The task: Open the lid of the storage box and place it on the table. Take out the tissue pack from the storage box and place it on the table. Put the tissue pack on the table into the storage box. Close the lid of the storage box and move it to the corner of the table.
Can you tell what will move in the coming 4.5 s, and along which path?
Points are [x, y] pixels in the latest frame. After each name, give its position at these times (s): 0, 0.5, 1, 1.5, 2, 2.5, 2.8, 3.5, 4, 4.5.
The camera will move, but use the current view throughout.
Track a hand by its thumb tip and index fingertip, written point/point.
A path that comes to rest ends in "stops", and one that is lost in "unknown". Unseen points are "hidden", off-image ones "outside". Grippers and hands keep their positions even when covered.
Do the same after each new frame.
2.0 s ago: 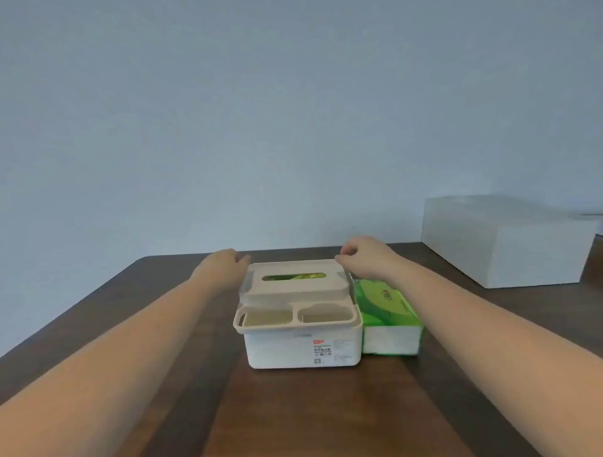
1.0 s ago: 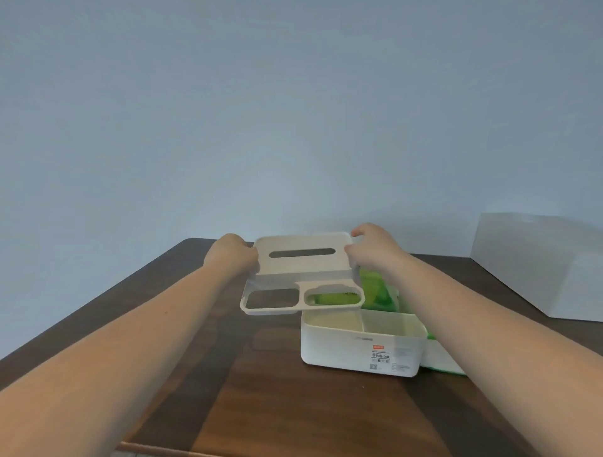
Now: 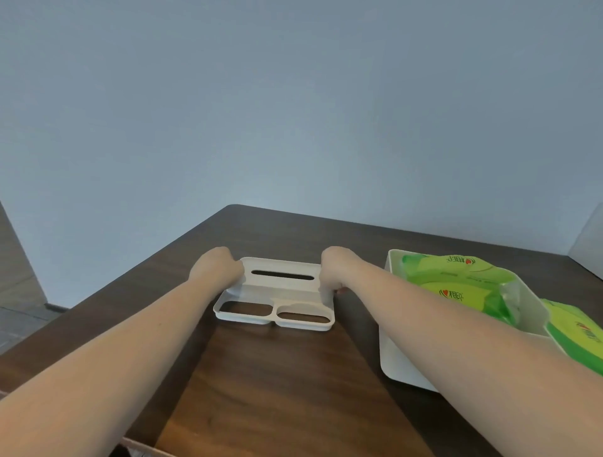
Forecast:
white slotted box lid: [279, 292] [300, 292] [300, 292] [300, 292] [300, 292] [300, 292] [300, 292] [300, 292] [300, 292] [283, 295]
flattened green tissue pack: [459, 285] [459, 285] [459, 285] [479, 276] [456, 223] [417, 239] [392, 247] [388, 255] stops
full green tissue pack: [576, 335] [576, 335] [576, 335] [576, 335] [598, 372] [597, 271] [553, 272] [489, 303] [501, 298] [501, 298]
left hand: [231, 266]/[230, 272] [266, 246]/[267, 251] [428, 257]/[415, 242] [431, 249]/[427, 252] [405, 203]/[401, 207] [374, 225]/[375, 228] [363, 242]/[365, 242] [326, 243]/[327, 241] [286, 253]/[276, 246] [252, 262]/[238, 254]
right hand: [327, 297]/[334, 290] [362, 250]/[349, 258] [526, 261]/[508, 256] [546, 326]/[553, 300] [527, 334]/[541, 297] [543, 252]/[552, 204] [492, 269]/[465, 206] [440, 311]/[407, 262] [379, 240]/[369, 241] [311, 293]/[320, 278]

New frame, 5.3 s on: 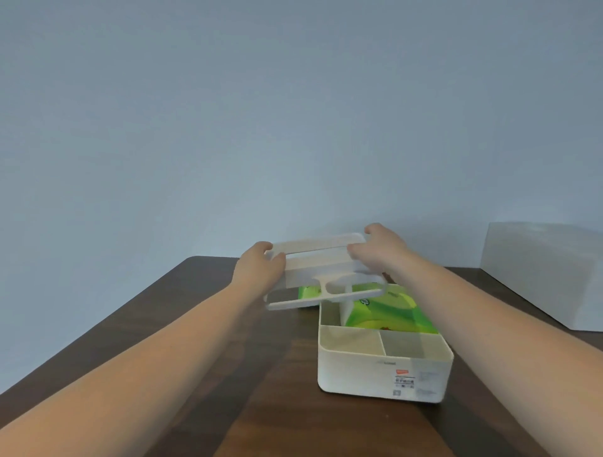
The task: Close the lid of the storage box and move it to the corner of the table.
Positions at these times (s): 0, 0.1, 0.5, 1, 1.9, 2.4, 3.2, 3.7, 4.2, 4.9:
white slotted box lid: [321, 270] [342, 274] [391, 310] [381, 314] [384, 317] [391, 319] [389, 322] [397, 317] [456, 293] [482, 255]
white storage box: [382, 356] [382, 356] [382, 356] [382, 356] [382, 356] [385, 371] [383, 370] [387, 366] [449, 335] [480, 288]
full green tissue pack: [388, 312] [388, 312] [388, 312] [388, 312] [388, 312] [388, 312] [388, 307] [397, 304] [452, 280] [478, 246]
left hand: [279, 252]/[269, 242] [299, 250]/[284, 238] [334, 281]/[325, 272] [334, 288]/[322, 281] [330, 295]/[330, 305] [334, 322]/[340, 328] [328, 329]/[335, 348] [331, 329]/[333, 347] [399, 306]/[402, 317] [439, 268]/[442, 272]
right hand: [354, 246]/[366, 234] [380, 255]/[383, 255] [424, 289]/[436, 299] [416, 294]/[426, 303] [430, 293]/[412, 296] [432, 334]/[427, 340] [437, 342]/[434, 362] [442, 353]/[435, 350] [491, 324]/[493, 325] [521, 277]/[519, 276]

